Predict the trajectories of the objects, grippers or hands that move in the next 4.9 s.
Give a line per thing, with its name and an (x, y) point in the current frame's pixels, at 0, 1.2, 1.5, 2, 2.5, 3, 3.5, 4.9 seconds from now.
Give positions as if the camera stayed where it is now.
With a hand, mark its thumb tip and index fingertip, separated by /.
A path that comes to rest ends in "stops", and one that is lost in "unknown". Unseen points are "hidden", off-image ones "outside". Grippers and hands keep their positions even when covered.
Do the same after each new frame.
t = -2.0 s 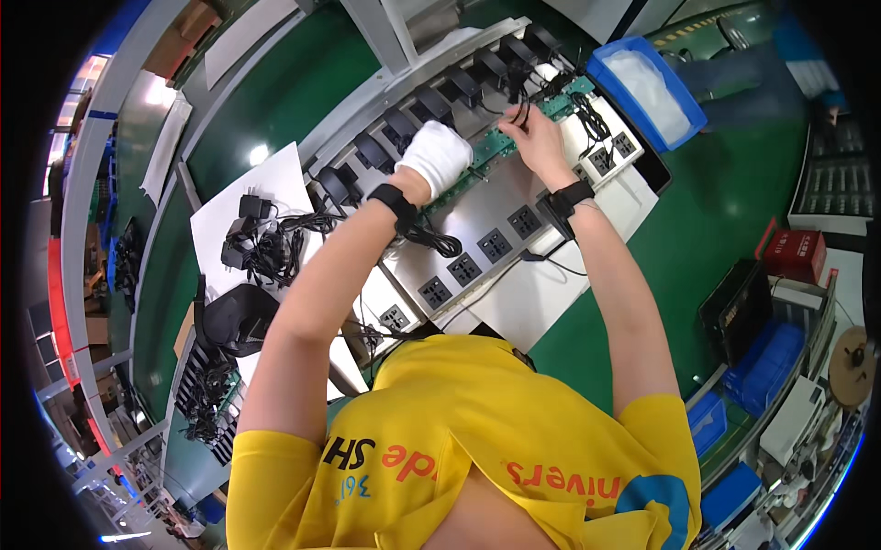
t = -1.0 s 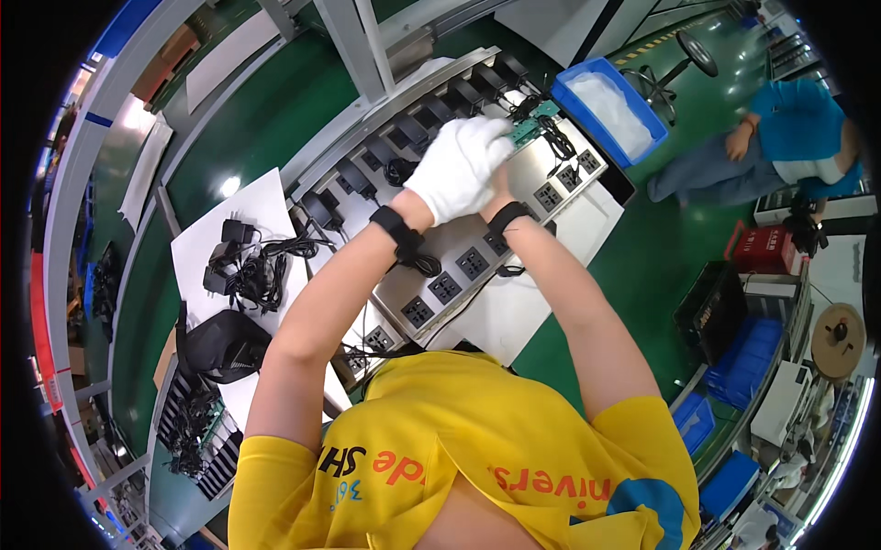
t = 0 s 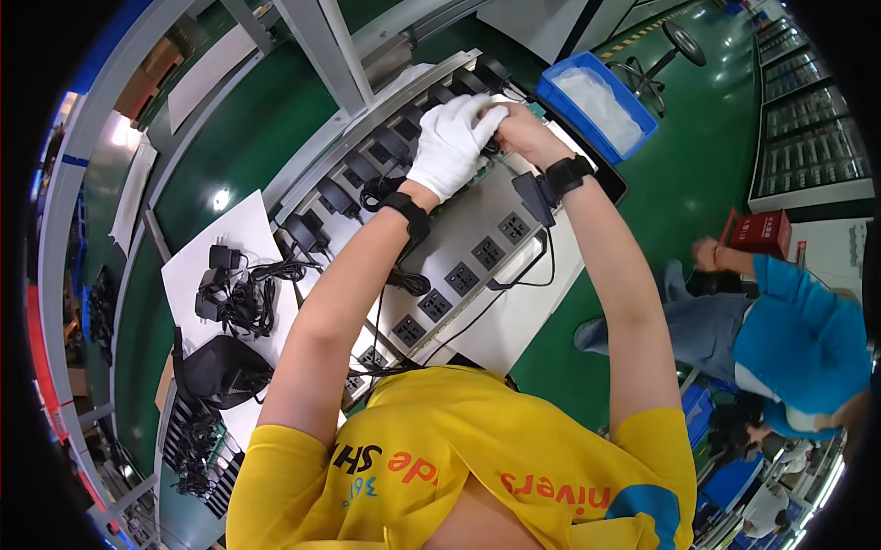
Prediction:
left hand: (477, 144)/(499, 109) (457, 155)/(448, 148) (463, 150)/(454, 145) (468, 153)/(466, 153) (469, 155)/(467, 155) (477, 141)/(497, 111) (480, 163)/(482, 141) (480, 158)/(481, 137)
right hand: (480, 116)/(479, 114) (525, 132)/(523, 129) (519, 133)/(525, 132) (500, 131)/(516, 123) (493, 135)/(509, 130) (490, 144)/(491, 133) (534, 114)/(522, 101) (519, 127)/(521, 125)

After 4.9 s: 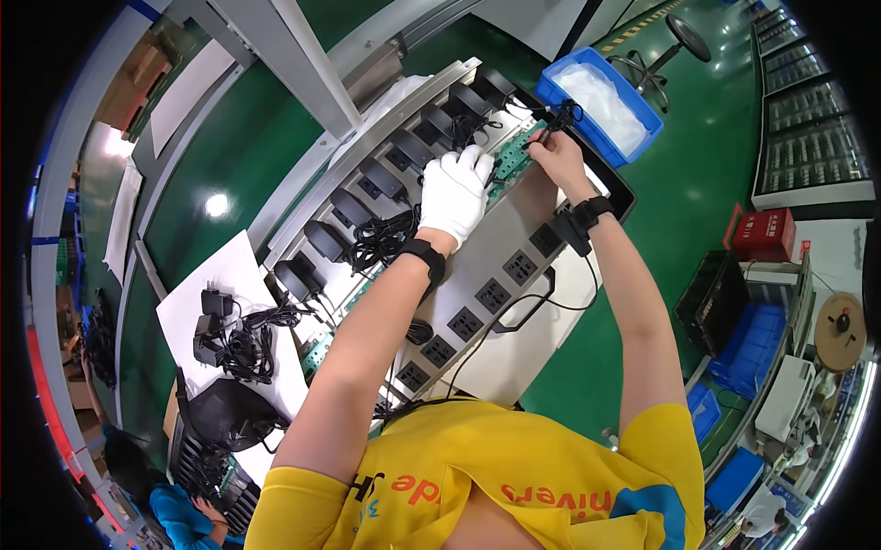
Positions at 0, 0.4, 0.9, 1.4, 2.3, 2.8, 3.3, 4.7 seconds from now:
black power adapter with cord: hidden hidden hidden hidden (274, 400) (460, 422) (471, 373) (617, 267)
black power adapter with cord: (216, 302) (216, 302) (216, 302) (216, 302) (216, 302) (207, 285) (200, 270) (290, 418)
bundled black cable: (562, 114) (559, 107) (534, 101) (546, 151) stops
left hand: (486, 184)/(488, 161) (489, 185)/(491, 161) (484, 225)/(477, 204) (236, 377)/(234, 363) (287, 412)/(249, 394) (232, 279)/(215, 260) (220, 271)/(202, 271) (314, 426)/(284, 375)
right hand: (529, 145)/(530, 141) (527, 145)/(532, 140) (524, 136)/(531, 130) (516, 176)/(559, 129) (375, 443)/(339, 391) (472, 437)/(453, 407) (461, 405)/(479, 340) (627, 270)/(595, 236)

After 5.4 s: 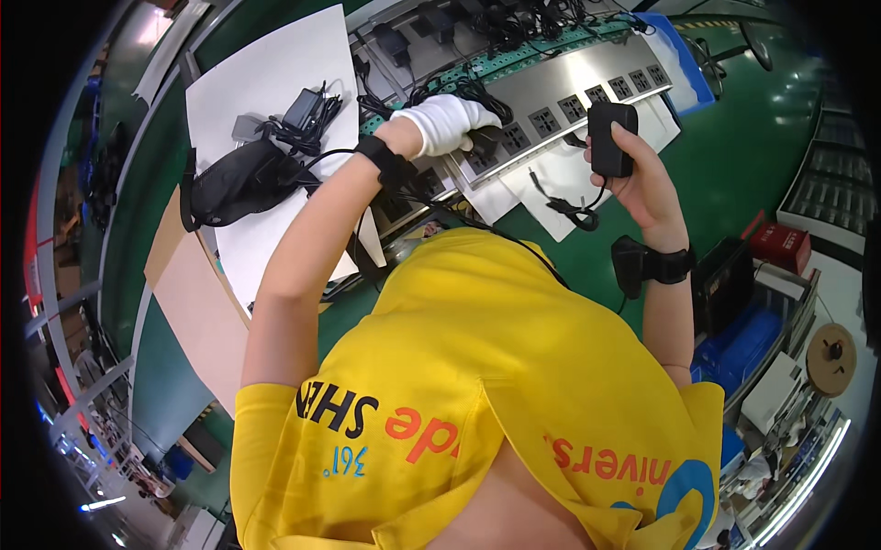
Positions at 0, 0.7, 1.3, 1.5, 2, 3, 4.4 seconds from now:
black power adapter with cord: (611, 139) (604, 154) (605, 132) (603, 141) (576, 158) (505, 120) (481, 136)
left hand: (466, 145)/(496, 125) (477, 136)/(509, 134) (505, 233)/(548, 190) (531, 213)/(543, 161) (510, 92)/(502, 76) (486, 83)/(470, 50) (432, 78)/(401, 57)
right hand: (615, 125)/(591, 124) (614, 137)/(608, 117) (633, 118)/(630, 117) (616, 145)/(628, 124) (584, 153)/(597, 144) (521, 124)/(538, 109) (516, 129)/(537, 112)

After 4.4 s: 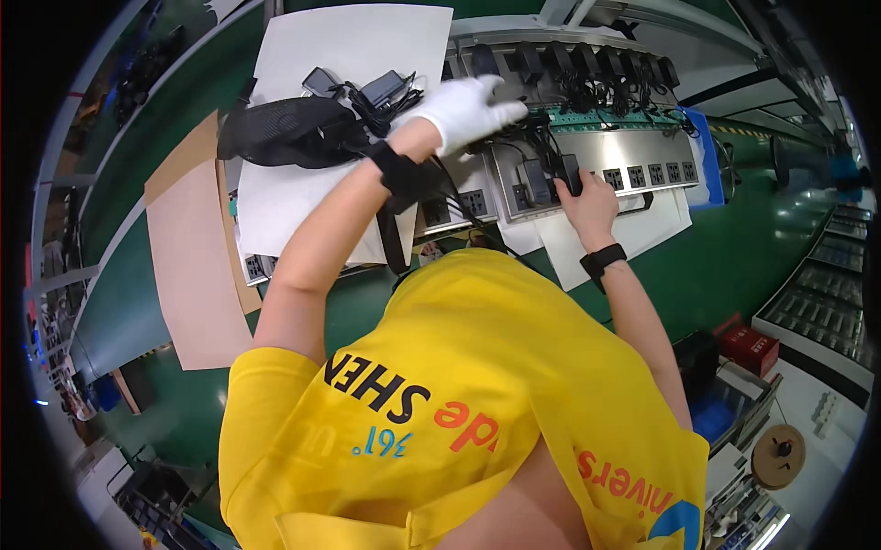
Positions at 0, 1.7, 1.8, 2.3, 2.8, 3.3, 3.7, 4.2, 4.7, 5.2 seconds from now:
black power adapter with cord: (383, 88) (382, 36) (375, 32) (497, 106) (577, 108) (622, 163) (610, 163) (609, 160) (593, 163) (592, 165)
black power adapter with cord: (321, 82) (321, 82) (321, 82) (321, 82) (321, 82) (346, 75) (372, 74) (391, 101) (364, 108) (343, 92)
left hand: (515, 109)/(489, 79) (399, 47)/(375, 32) (397, 44)/(373, 29) (489, 115)/(510, 88) (546, 138)/(555, 69) (362, 85)/(342, 71) (379, 40)/(359, 49) (385, 33)/(360, 43) (325, 40)/(302, 41) (391, 54)/(331, 42)
right hand: (559, 179)/(580, 169) (526, 118)/(539, 125) (528, 119)/(539, 126) (496, 120)/(489, 86) (557, 103)/(557, 97) (607, 174)/(626, 154) (597, 168)/(623, 146) (598, 164)/(619, 147) (582, 169)/(605, 147) (591, 136)/(607, 126)

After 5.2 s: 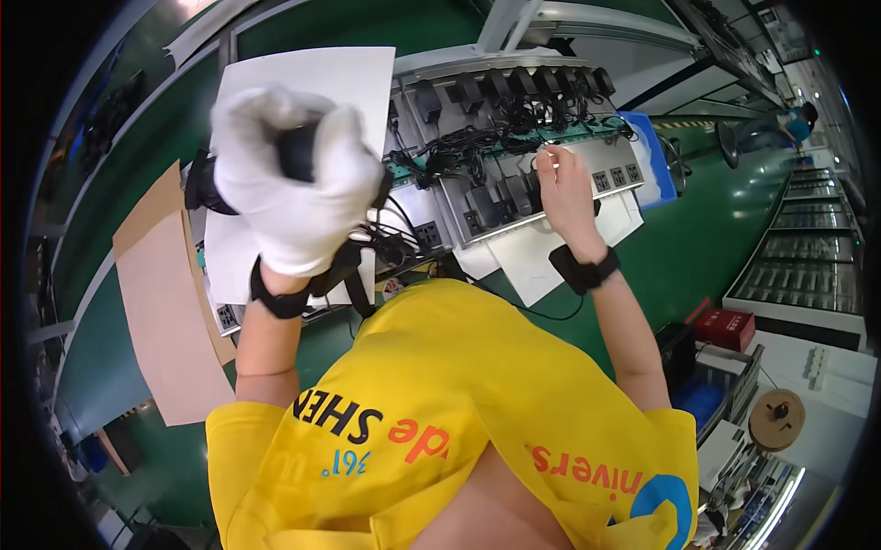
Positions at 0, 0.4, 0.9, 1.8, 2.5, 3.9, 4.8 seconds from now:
black power adapter with cord: (303, 151) (532, 203) (589, 171) (565, 175) stops
left hand: (342, 108)/(289, 101) (508, 293)/(509, 295) (447, 266)/(460, 251) (430, 244)/(442, 227) (393, 151)/(389, 149) (458, 141)/(474, 126) (463, 136)/(460, 139)
right hand: (534, 158)/(550, 146) (528, 173)/(511, 156) (577, 170)/(583, 158) (555, 174)/(571, 158) (466, 148)/(471, 123) (501, 104)/(503, 96) (515, 144)/(527, 118)

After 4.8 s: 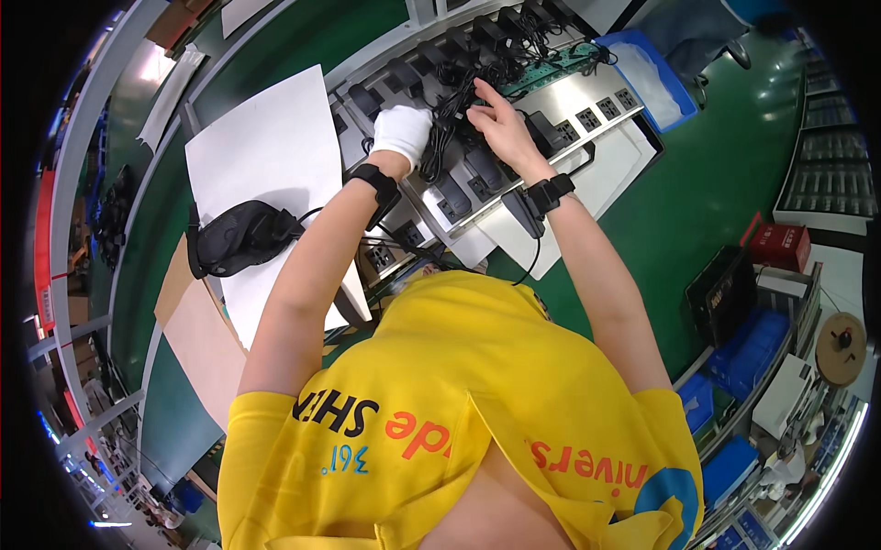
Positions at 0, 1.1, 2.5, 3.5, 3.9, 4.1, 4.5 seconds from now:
left hand: (418, 123)/(418, 127) (436, 124)/(436, 110) (378, 140)/(383, 129) (479, 185)/(498, 186) (436, 138)/(439, 133) (442, 112)/(435, 110) (445, 117)/(442, 117)
right hand: (469, 114)/(476, 81) (465, 156)/(481, 127) (456, 137)/(466, 111) (480, 123)/(477, 108) (470, 106)/(487, 101) (490, 86)/(502, 89) (514, 81)/(514, 91)

